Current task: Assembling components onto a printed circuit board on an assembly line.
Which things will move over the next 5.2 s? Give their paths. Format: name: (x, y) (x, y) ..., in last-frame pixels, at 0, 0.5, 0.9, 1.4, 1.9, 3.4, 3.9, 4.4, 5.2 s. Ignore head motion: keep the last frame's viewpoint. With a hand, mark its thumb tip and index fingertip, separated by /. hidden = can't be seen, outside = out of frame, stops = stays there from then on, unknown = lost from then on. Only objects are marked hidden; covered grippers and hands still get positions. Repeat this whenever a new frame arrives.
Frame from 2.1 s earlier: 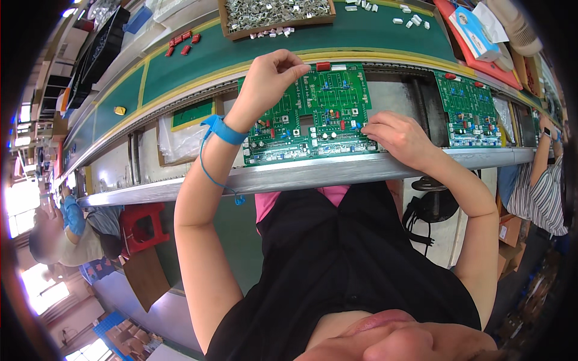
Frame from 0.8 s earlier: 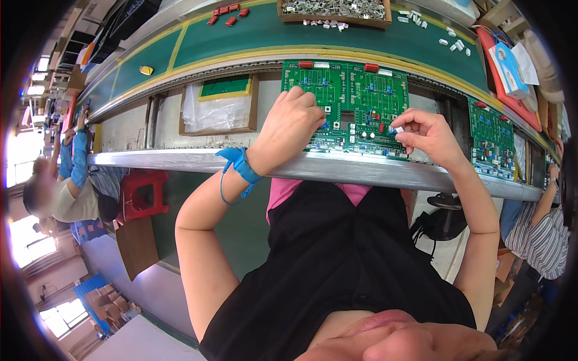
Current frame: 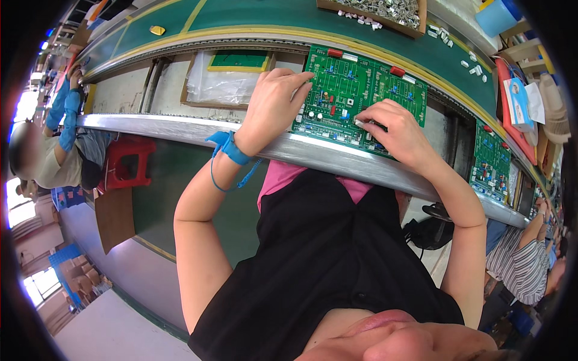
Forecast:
green circuit board: (363, 102) (363, 102) (363, 102) (363, 102) (363, 102) (448, 130) (469, 142) (496, 162) (512, 173)
left hand: (310, 86)/(311, 76) (309, 83)/(311, 74) (309, 81)/(310, 75) (309, 81)/(310, 75) (308, 82)/(310, 73) (361, 86)/(367, 85) (357, 98)/(360, 96) (358, 103)/(363, 103) (367, 108)/(371, 107)
right hand: (367, 126)/(364, 119) (362, 130)/(359, 121) (368, 127)/(364, 120) (364, 131)/(361, 122) (362, 130)/(360, 121) (375, 165)/(378, 145) (408, 165)/(410, 154) (454, 170)/(456, 170) (433, 112)/(432, 94)

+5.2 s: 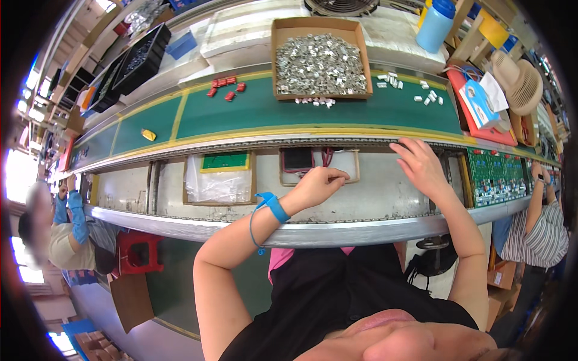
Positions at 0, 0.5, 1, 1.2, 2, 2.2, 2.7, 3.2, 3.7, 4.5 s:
small metal components: hidden hidden hidden (340, 78) (354, 67) (354, 70) (366, 132) (373, 154) (360, 162) hidden
small metal components: hidden hidden hidden (303, 67) (295, 64) (294, 66) (301, 69) (311, 69) (323, 144) hidden
left hand: (342, 181)/(346, 177) (341, 177)/(345, 174) (317, 102)/(320, 94) (303, 76)/(308, 69) (290, 54)/(291, 55) (297, 56)/(299, 58) (302, 77)/(301, 77) (307, 56)/(308, 58) (321, 137)/(328, 137) (324, 150)/(328, 150)
right hand: (402, 161)/(396, 146) (350, 84)/(350, 75) (343, 84)/(344, 76) (343, 87)/(341, 80) (354, 55)/(351, 59) (352, 58)/(351, 63) (366, 125)/(359, 127) (376, 152)/(369, 149) (365, 164)/(357, 163) (367, 179)/(362, 176)

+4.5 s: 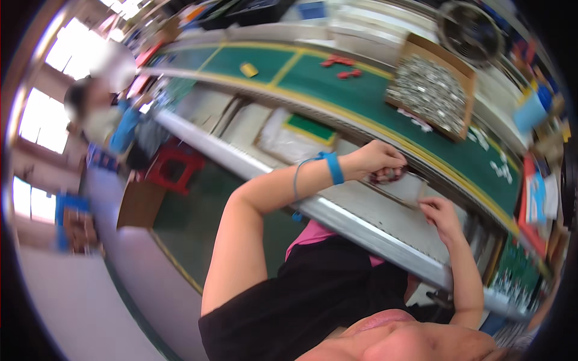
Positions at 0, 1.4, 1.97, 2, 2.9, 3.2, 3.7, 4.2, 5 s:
green circuit board: hidden (223, 108) (369, 177) (377, 181) (417, 204) stops
small metal components: hidden hidden hidden hidden (446, 224) (445, 224) (452, 215) (460, 207) (463, 222)
small metal components: hidden hidden hidden hidden (394, 189) (393, 195) (399, 195) (393, 196) (398, 175)
left hand: (401, 164)/(404, 166) (220, 107)/(219, 106) (369, 175)/(372, 169) (381, 179)/(385, 173) (397, 194)/(400, 185) (396, 199)/(400, 193) (400, 199)/(403, 192) (399, 198)/(398, 194) (405, 178)/(405, 180)
right hand: (421, 208)/(418, 204) (432, 199)/(431, 193) (441, 202)/(439, 194) (440, 199)/(438, 190) (444, 229)/(446, 224) (443, 229)/(445, 222) (453, 215)/(451, 207) (458, 210)/(456, 201) (461, 224)/(456, 217)

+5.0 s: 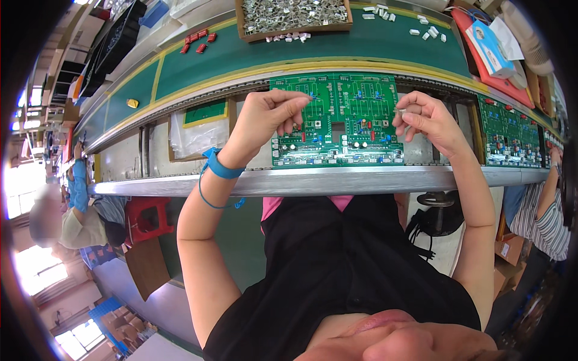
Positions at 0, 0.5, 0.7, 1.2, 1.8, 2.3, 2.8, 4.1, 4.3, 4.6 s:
small metal components: (400, 112) (397, 137) stops
small metal components: (305, 100) (307, 101) (315, 109) (330, 139) stops
long white connector: hidden hidden hidden hidden hidden hidden (381, 19) (370, 79) stops
red capacitor: hidden hidden hidden hidden hidden hidden (202, 36) (251, 31) (300, 51) (348, 61)
left hand: (302, 101)/(307, 103) (309, 105)/(312, 91) (311, 114)/(311, 104) (330, 144)/(328, 135) (329, 145)/(329, 137) (309, 111)/(313, 97) (223, 35)/(214, 32) (248, 9)/(259, 9) (308, 26)/(316, 27) (353, 65)/(353, 62)
right hand: (404, 114)/(395, 109) (400, 145)/(397, 135) (400, 143)/(397, 134) (404, 147)/(398, 129) (403, 88)/(398, 75) (389, 16)/(394, 13) (383, 25)/(381, 19) (373, 82)/(370, 75) (375, 78)/(371, 72) (388, 50)/(385, 43)

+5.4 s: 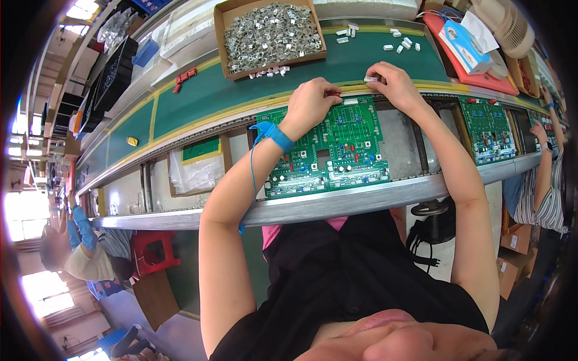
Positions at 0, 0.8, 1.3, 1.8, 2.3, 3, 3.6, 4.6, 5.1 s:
long white connector: (370, 79) (372, 77) (374, 76) (364, 94) (364, 99) (293, 110) stops
red capacitor: hidden hidden hidden hidden hidden (263, 95) (276, 105) (279, 109) (280, 112)
left hand: (339, 101)/(338, 94) (339, 102)/(338, 92) (340, 103)/(340, 96) (338, 101)/(340, 93) (345, 102)/(344, 93) (269, 98)/(269, 89) (280, 107)/(279, 98) (284, 112)/(286, 105) (287, 113)/(288, 105)

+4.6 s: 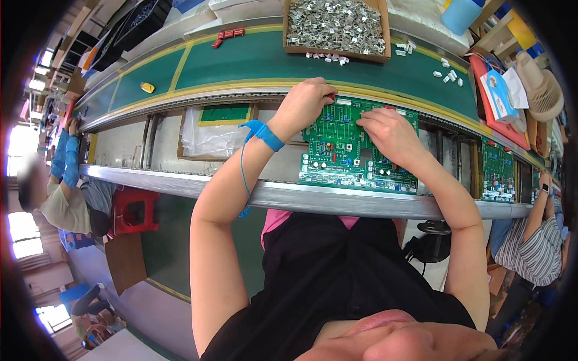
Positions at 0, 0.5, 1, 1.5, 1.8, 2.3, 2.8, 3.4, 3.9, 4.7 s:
small white connectors: hidden hidden (324, 57) (328, 57) (329, 57) (327, 52) (345, 88) (387, 134) (400, 161) (382, 144)
white plastic connectors: (438, 74) (438, 74) (438, 74) (438, 74) (438, 74) (441, 71) (446, 80) (449, 74) (444, 105) (424, 171)
left hand: (331, 100)/(334, 94) (333, 102)/(335, 95) (329, 68)/(328, 63) (339, 71)/(333, 65) (337, 70)/(335, 65) (324, 47)/(328, 48) (352, 74)/(355, 74) (384, 134)/(384, 130) (398, 167)/(393, 164) (388, 150)/(391, 144)
right hand: (370, 130)/(363, 122) (369, 133)/(367, 131) (367, 134)/(363, 127) (393, 124)/(391, 121) (441, 90)/(437, 78) (439, 73)/(438, 65) (450, 79)/(446, 71) (447, 77)/(442, 72) (444, 100)/(436, 94) (420, 175)/(415, 165)

